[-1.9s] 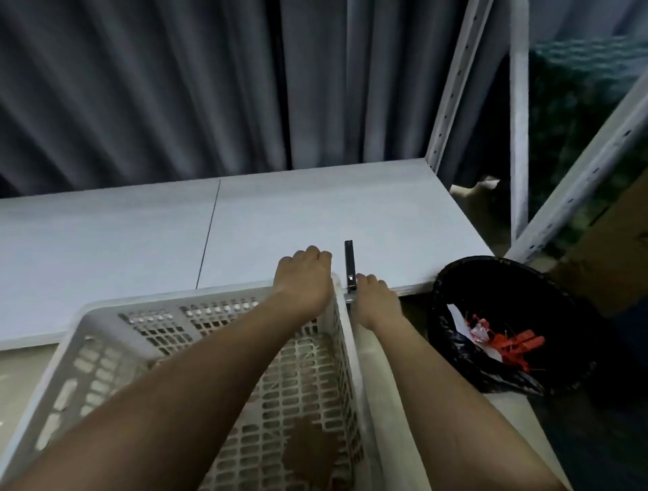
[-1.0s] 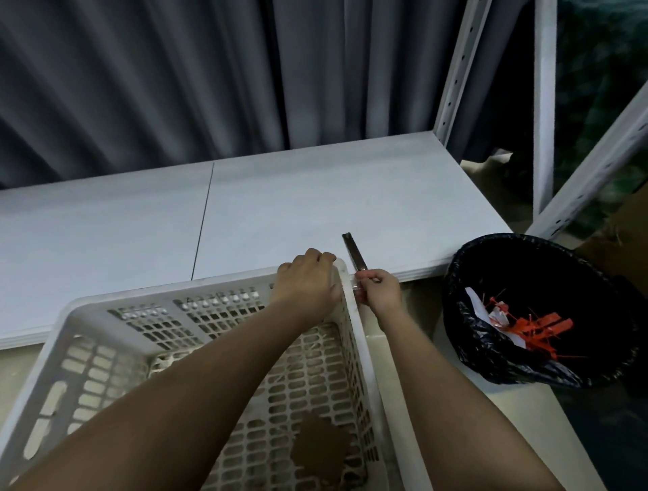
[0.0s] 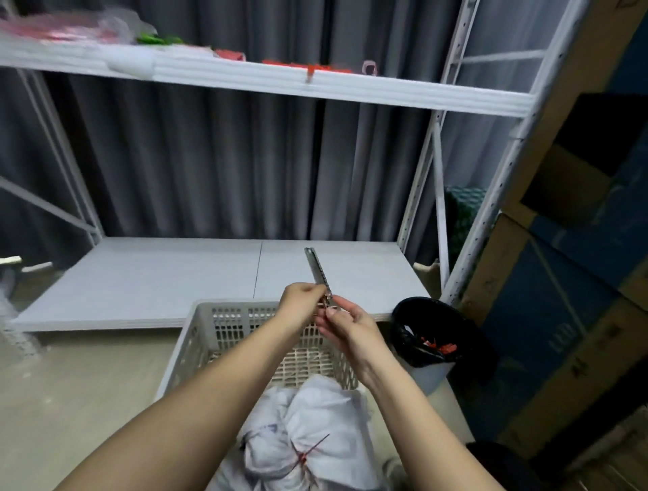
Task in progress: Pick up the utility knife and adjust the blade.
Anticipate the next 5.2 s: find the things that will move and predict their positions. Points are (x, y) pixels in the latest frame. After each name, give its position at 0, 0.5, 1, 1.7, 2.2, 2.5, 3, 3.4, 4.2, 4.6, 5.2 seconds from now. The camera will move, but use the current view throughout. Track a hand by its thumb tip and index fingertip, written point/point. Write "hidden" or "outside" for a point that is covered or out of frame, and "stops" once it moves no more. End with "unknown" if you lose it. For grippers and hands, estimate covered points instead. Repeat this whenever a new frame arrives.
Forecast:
metal utility knife: (322, 283) (299, 366) (297, 369) (307, 377) (305, 379) (305, 377) (314, 385) (316, 390) (306, 393) (312, 395) (314, 398)
left hand: (324, 288)/(331, 297) (297, 365)/(302, 378) (293, 366)/(301, 377) (303, 374)/(325, 368) (309, 379)/(327, 378) (301, 370)/(325, 357) (313, 385)/(332, 384) (318, 394)/(340, 392) (300, 370)/(325, 366) (307, 374)/(329, 370) (308, 380)/(332, 378)
right hand: (324, 311)/(328, 296) (291, 373)/(274, 380) (299, 388)/(286, 394) (305, 405)/(290, 419) (302, 409)/(297, 430) (311, 402)/(303, 430) (317, 398)/(302, 419) (323, 395)/(313, 427) (309, 395)/(297, 420) (317, 389)/(304, 425) (318, 387)/(310, 429)

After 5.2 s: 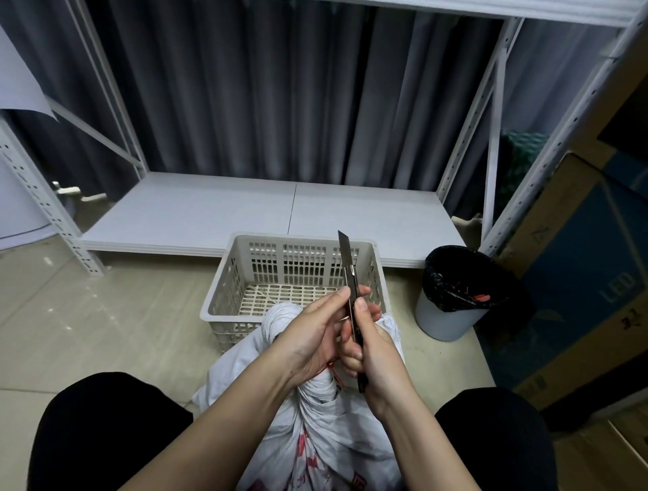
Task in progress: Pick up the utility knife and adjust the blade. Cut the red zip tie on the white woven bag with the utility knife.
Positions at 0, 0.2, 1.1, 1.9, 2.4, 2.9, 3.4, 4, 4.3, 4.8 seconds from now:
metal utility knife: (353, 306) (354, 306) (352, 305) (342, 304) (374, 313) (363, 306) (359, 304) (354, 328) (357, 342) (363, 360)
white woven bag: (312, 410) (312, 410) (312, 410) (304, 412) (306, 382) (310, 386) (310, 384) (310, 386) (309, 390) (310, 392)
left hand: (350, 288)/(372, 291) (351, 289)/(373, 291) (346, 283)/(368, 284) (322, 354)/(286, 319) (331, 275)/(285, 275) (323, 281)/(278, 276) (323, 282)/(300, 277) (320, 280)/(300, 285) stops
right hand: (358, 298)/(349, 332) (360, 297)/(348, 334) (357, 300)/(340, 320) (332, 325)/(329, 314) (333, 337)/(355, 335) (324, 319)/(349, 312) (323, 315)/(344, 310) (364, 324)/(337, 336) (355, 338)/(345, 354) (361, 356)/(353, 378)

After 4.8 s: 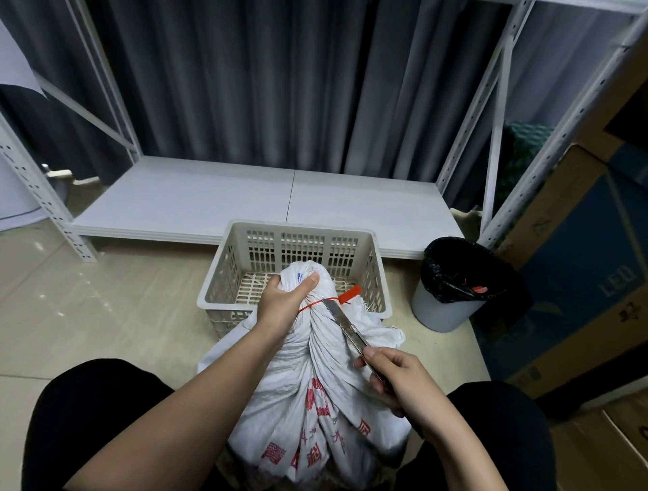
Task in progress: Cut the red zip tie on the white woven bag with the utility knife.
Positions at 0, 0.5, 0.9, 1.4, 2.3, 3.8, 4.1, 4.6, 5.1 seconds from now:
metal utility knife: (364, 349) (366, 357) (360, 360) (365, 357) (347, 355) (332, 330) (351, 301) (357, 280) (359, 244)
white woven bag: (312, 381) (311, 382) (308, 381) (309, 382) (308, 383) (302, 376) (292, 371) (299, 364) (296, 366)
red zip tie: (337, 299) (337, 299) (337, 299) (337, 299) (337, 299) (337, 299) (337, 299) (331, 286) (322, 237)
left hand: (322, 272)/(303, 272) (320, 270)/(281, 272) (321, 281)/(283, 274) (323, 282)/(294, 274) (315, 279)/(292, 268) (295, 261)/(276, 262) (272, 258)/(249, 257) (293, 256)/(281, 252) (313, 267)/(294, 229)
right hand: (363, 346)/(355, 367) (362, 349)/(354, 372) (357, 351)/(349, 373) (360, 347)/(353, 370) (347, 351)/(337, 367) (325, 327)/(343, 364) (347, 300)/(361, 341) (338, 280)/(340, 287) (338, 238)/(338, 239)

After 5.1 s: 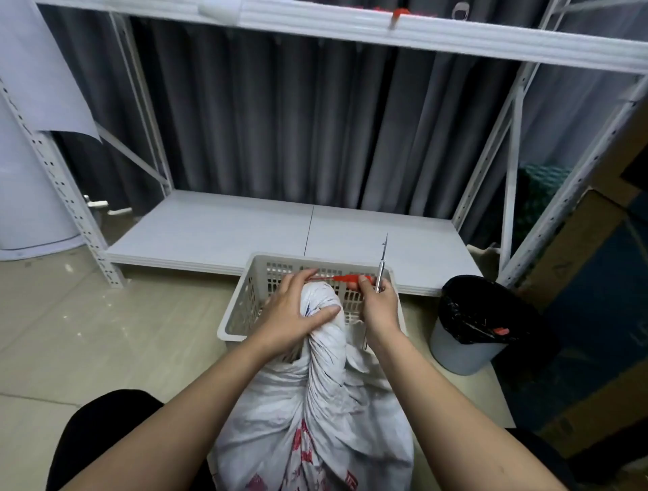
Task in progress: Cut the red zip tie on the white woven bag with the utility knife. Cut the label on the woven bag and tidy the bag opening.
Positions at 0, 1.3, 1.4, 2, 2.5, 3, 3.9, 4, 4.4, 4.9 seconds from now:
metal utility knife: (379, 283) (519, 316) (513, 324) (432, 371) (404, 310) (367, 267) (416, 238) (415, 236) (447, 250) (360, 216)
white woven bag: (316, 405) (367, 382) (367, 382) (337, 429) (322, 372) (313, 364) (330, 367) (329, 367) (320, 361) (319, 371)
red zip tie: (346, 278) (496, 316) (497, 319) hidden hidden hidden hidden hidden hidden hidden
left hand: (336, 306)/(318, 268) (422, 311)/(411, 312) (424, 326)/(414, 326) (364, 369)/(365, 334) (320, 227)/(315, 224) (353, 226)/(343, 219) (346, 297)/(349, 275) (350, 281)/(350, 279) (320, 233)/(320, 228) (347, 244)/(352, 232)
right hand: (359, 276)/(359, 277) (502, 313)/(510, 317) (493, 322)/(499, 325) (406, 355)/(414, 355) (384, 283)/(384, 294) (336, 248)/(353, 254) (402, 249)/(376, 249) (401, 252)/(378, 253) (421, 253)/(430, 252) (352, 249)/(359, 226)

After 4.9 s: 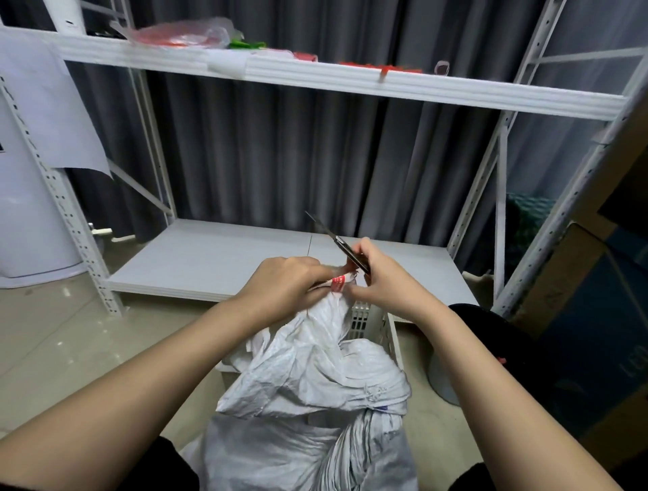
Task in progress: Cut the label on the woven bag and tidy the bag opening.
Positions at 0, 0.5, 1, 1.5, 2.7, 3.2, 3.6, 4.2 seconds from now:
metal utility knife: (351, 254) (374, 258) (380, 295) (354, 296) (375, 273) (368, 258) (371, 264) (364, 273)
white woven bag: (312, 405) (319, 399) (324, 401) (313, 404) (313, 394) (320, 397) (332, 395) (334, 397)
left hand: (338, 281)/(344, 269) (334, 308)/(339, 287) (350, 297)/(345, 308) (310, 275)/(325, 288) (318, 254)/(310, 260) (330, 308)/(327, 300) (335, 289)/(320, 291) (332, 282)/(314, 285)
right hand: (343, 285)/(350, 264) (353, 270)/(367, 263) (352, 290)/(366, 284) (332, 301)/(344, 302) (360, 273)/(369, 279) (363, 267)/(367, 268) (365, 275)/(373, 272) (373, 271)/(377, 266)

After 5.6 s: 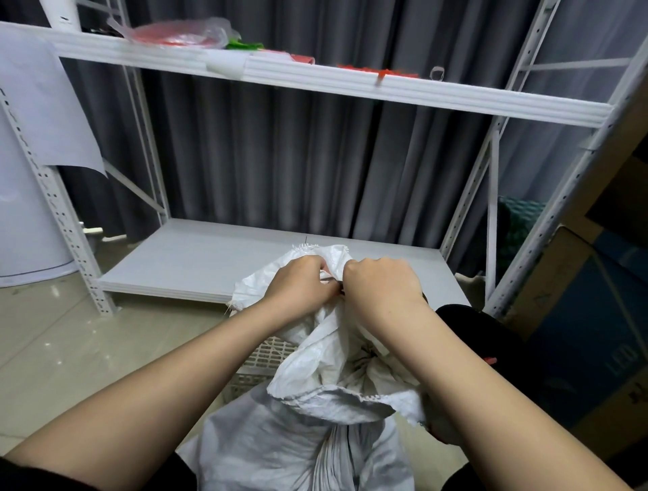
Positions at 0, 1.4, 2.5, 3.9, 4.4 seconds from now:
metal utility knife: hidden (391, 264) (455, 271) (431, 461) hidden
white woven bag: (324, 400) (339, 383) (364, 382) (311, 365) (309, 366)
left hand: (335, 276)/(326, 282) (303, 247)/(301, 250) (409, 349)/(441, 310) (419, 439)/(416, 422) (418, 439)/(414, 422)
right hand: (359, 276)/(352, 266) (366, 275)/(385, 271) (437, 270)/(439, 275) (428, 472)/(429, 469) unknown

